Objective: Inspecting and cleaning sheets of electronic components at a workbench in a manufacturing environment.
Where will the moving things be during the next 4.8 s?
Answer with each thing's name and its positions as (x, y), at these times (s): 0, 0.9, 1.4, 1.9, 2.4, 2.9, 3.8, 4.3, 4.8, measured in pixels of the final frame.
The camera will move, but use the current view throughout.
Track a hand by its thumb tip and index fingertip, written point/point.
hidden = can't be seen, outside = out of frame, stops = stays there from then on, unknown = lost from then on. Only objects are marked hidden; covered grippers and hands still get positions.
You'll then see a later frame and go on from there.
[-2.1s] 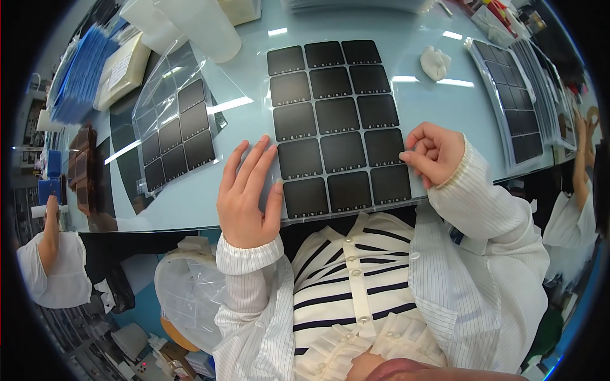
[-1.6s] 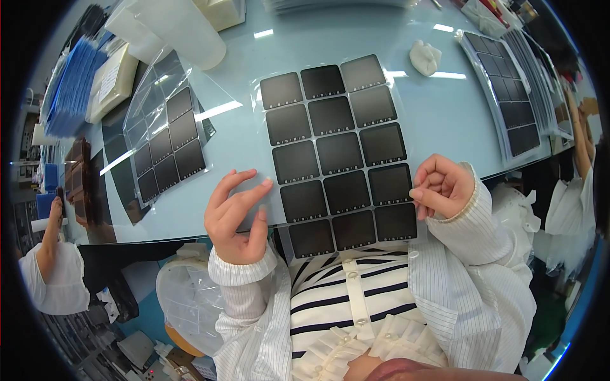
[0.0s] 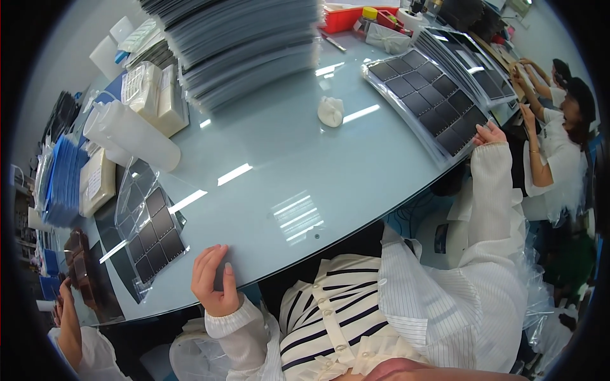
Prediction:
clear sheet of black panels: (429, 95) (412, 101) stops
clear sheet of black panels: hidden hidden outside outside (244, 222) (300, 244) (301, 253) (321, 250) (298, 270)
small black-bordered panel: hidden hidden hidden hidden (155, 158) (220, 210) (232, 236) (257, 234) (237, 268)
small black-bordered panel: hidden hidden hidden hidden (182, 198) (247, 235) (257, 266) (277, 269) (258, 292)
small black-bordered panel: hidden hidden hidden hidden (210, 235) (269, 254) hidden hidden hidden
right hand: (477, 124)/(479, 120) (431, 10)/outside outside outside (289, 133)/(261, 130) (334, 192)/(321, 206) (360, 195)/(368, 202) (376, 183)/(382, 191) (360, 204)/(366, 209)

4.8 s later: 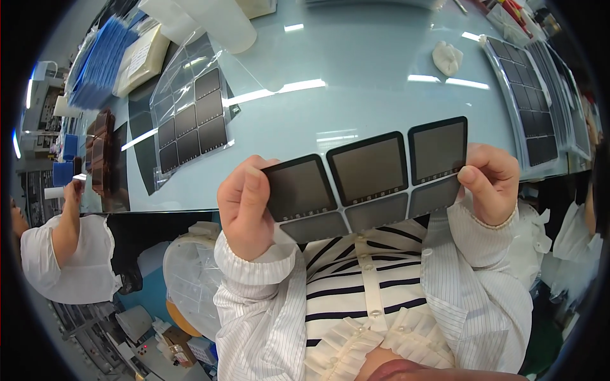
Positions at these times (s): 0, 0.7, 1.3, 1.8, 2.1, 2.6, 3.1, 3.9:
clear sheet of black panels: (376, 217) (351, 214) (338, 210) (378, 189) (380, 195) (386, 195) (377, 199) (400, 203)
small black-bordered panel: (297, 188) (272, 178) (210, 184) (249, 184) (243, 203) (244, 209) (232, 211) (256, 236)
small black-bordered panel: (313, 228) (303, 214) (283, 207) (309, 152) (308, 163) (316, 166) (303, 165) (340, 181)
small black-bordered panel: hidden hidden hidden (323, 192) (319, 204) (324, 207) (313, 209) (339, 222)
left hand: (241, 173)/(281, 180) (246, 164)/(261, 139) (199, 164)/(200, 127) (252, 168)/(269, 153) (271, 185)/(265, 166) (275, 188)/(260, 156) (262, 188)/(238, 148) (297, 211)/(272, 173)
right hand: (466, 170)/(464, 178) (440, 179)/(442, 187) (437, 177)/(435, 184) (475, 129)/(469, 131) (476, 130)/(467, 131) (480, 129)/(471, 128) (475, 127)/(469, 108) (486, 126)/(481, 106)

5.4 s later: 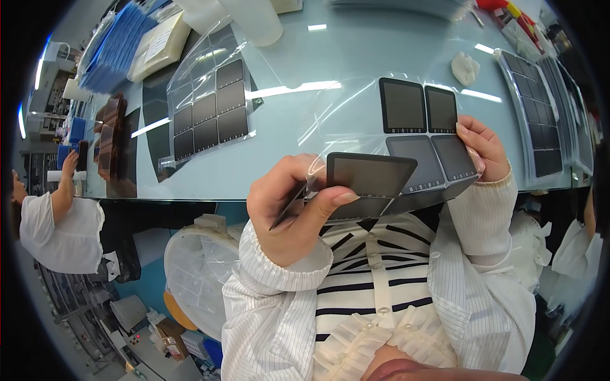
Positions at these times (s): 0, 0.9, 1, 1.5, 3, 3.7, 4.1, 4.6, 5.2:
clear sheet of black panels: (416, 195) (377, 220) (372, 215) (398, 164) (391, 161) (437, 171) (445, 164) (414, 199) (392, 183)
small black-bordered panel: (288, 208) (308, 208) (291, 187) (247, 164) (247, 211) (292, 222) (295, 217) (290, 231) (273, 199)
small black-bordered panel: (370, 175) (316, 210) (295, 192) (251, 164) (248, 212) (295, 223) (298, 217) hidden hidden
small black-bordered panel: (360, 207) (345, 177) (344, 173) (334, 155) (318, 157) (364, 171) (367, 166) (351, 222) (323, 200)
left hand: (347, 192)/(326, 184) (370, 225)/(313, 130) (334, 199)/(296, 132) (234, 147)/(252, 125) (266, 197)/(274, 202) (320, 213)/(331, 215) (323, 209)/(335, 206) (329, 244)/(339, 238) (312, 189)/(305, 170)
right hand: (464, 129)/(449, 123) (455, 159)/(454, 146) (465, 154)/(464, 138) (505, 115)/(503, 94) (514, 91)/(506, 61) (531, 100)/(526, 74) (540, 94)/(533, 70) (445, 90)/(435, 81) (470, 100)/(462, 89)

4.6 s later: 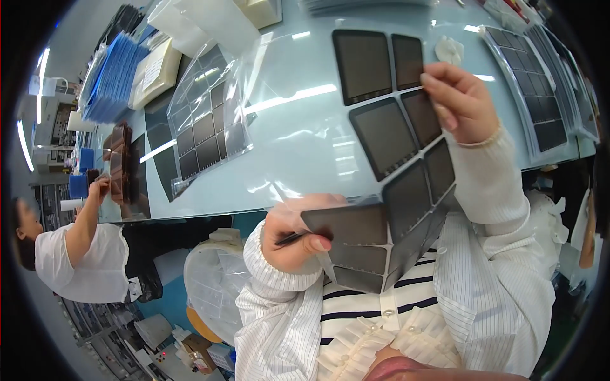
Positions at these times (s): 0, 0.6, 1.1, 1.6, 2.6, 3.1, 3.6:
clear sheet of black panels: (408, 195) (384, 182) (358, 181) (362, 179) (399, 122) (404, 79) (387, 85)
small black-bordered panel: (289, 239) (270, 210) (276, 193) (281, 196) (258, 178) (273, 212) (263, 232)
small black-bordered panel: (347, 225) (317, 206) (295, 179) (287, 191) (261, 178) (274, 212) hidden
left hand: (326, 248)/(336, 241) (306, 198)/(298, 180) (358, 191)/(270, 137) (326, 191)/(292, 158) (239, 165)/(266, 139) (294, 199)/(294, 205) (276, 229)/(283, 232)
right hand: (429, 79)/(418, 72) (456, 85)/(447, 75) (449, 101)/(443, 88) (449, 94)/(444, 81) (502, 60)/(491, 39) outside outside

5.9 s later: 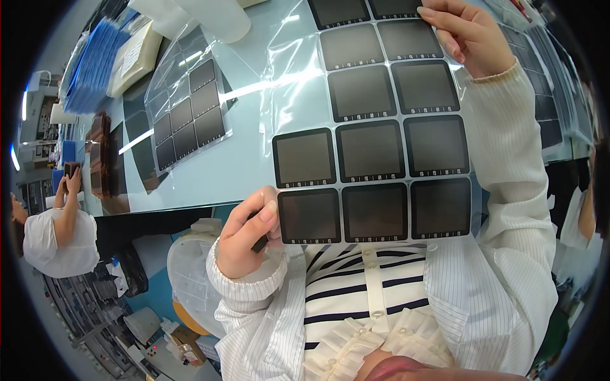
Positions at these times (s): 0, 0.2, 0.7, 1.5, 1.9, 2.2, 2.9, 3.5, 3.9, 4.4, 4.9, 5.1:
clear sheet of black panels: (362, 92) (357, 99) (346, 120) (335, 132) (345, 103) (346, 101) (342, 104) stops
partly filled clear panel sheet: (179, 93) (179, 93) (179, 93) (179, 93) (179, 93) (179, 93) (179, 93) (179, 93) (175, 96) (143, 128) (154, 155) (150, 171)
small black-bordered panel: (259, 240) (258, 240) (254, 242) (250, 246) (202, 235) (162, 241) hidden hidden hidden hidden hidden hidden
small black-bordered panel: (202, 75) (202, 75) (202, 75) (202, 75) (202, 75) (202, 75) (202, 75) (202, 75) (198, 81) (174, 125) (205, 159) (194, 177)
left hand: (270, 205)/(268, 226) (269, 211)/(266, 229) (263, 227)/(263, 242) (276, 243)/(267, 247) (200, 242)/(215, 239) (140, 243)/(153, 231) (142, 229)/(149, 219) (187, 146)/(142, 153) (170, 155)/(155, 160) (101, 220)/(104, 212) (96, 259)/(96, 226) (98, 257)/(92, 211)
right hand: (427, 10)/(424, 9) (421, 18)/(418, 17) (414, 34)/(408, 30) (398, 46)/(390, 32) (394, 49)/(394, 34) (400, 53)/(399, 21) (392, 55)/(398, 20) (394, 55)/(396, 24) (394, 57)/(394, 26) (410, 42)/(398, 8) (288, 229)/(236, 120) (266, 227)/(229, 147)

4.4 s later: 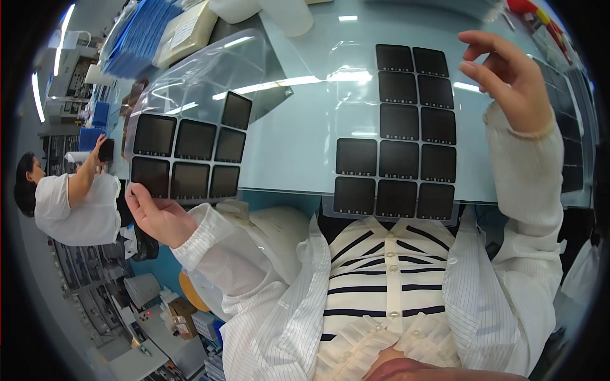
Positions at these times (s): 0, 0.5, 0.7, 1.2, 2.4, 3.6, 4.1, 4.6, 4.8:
partly filled clear panel sheet: (201, 107) (226, 139) (222, 153) (250, 180) (219, 195) (165, 142) (198, 106) (206, 93) (206, 89)
small black-bordered panel: (237, 110) (288, 157) (273, 171) hidden hidden (399, 133) (361, 128) (361, 118) (360, 119)
left hand: (134, 187)/(138, 180) (126, 227)/(132, 194) (130, 225)/(131, 179) (149, 223)/(152, 161) (205, 246)/(217, 198) (152, 188)/(150, 173) (193, 174)/(187, 152) (200, 173)/(184, 151) (200, 173)/(183, 152)
right hand: (468, 76)/(461, 41) (336, 230)/(304, 120) (314, 225)/(289, 142) (317, 244)/(278, 198) (335, 265)/(284, 217) (408, 191)/(378, 129) (366, 149)/(372, 125) (361, 138)/(368, 114) (360, 140)/(367, 116)

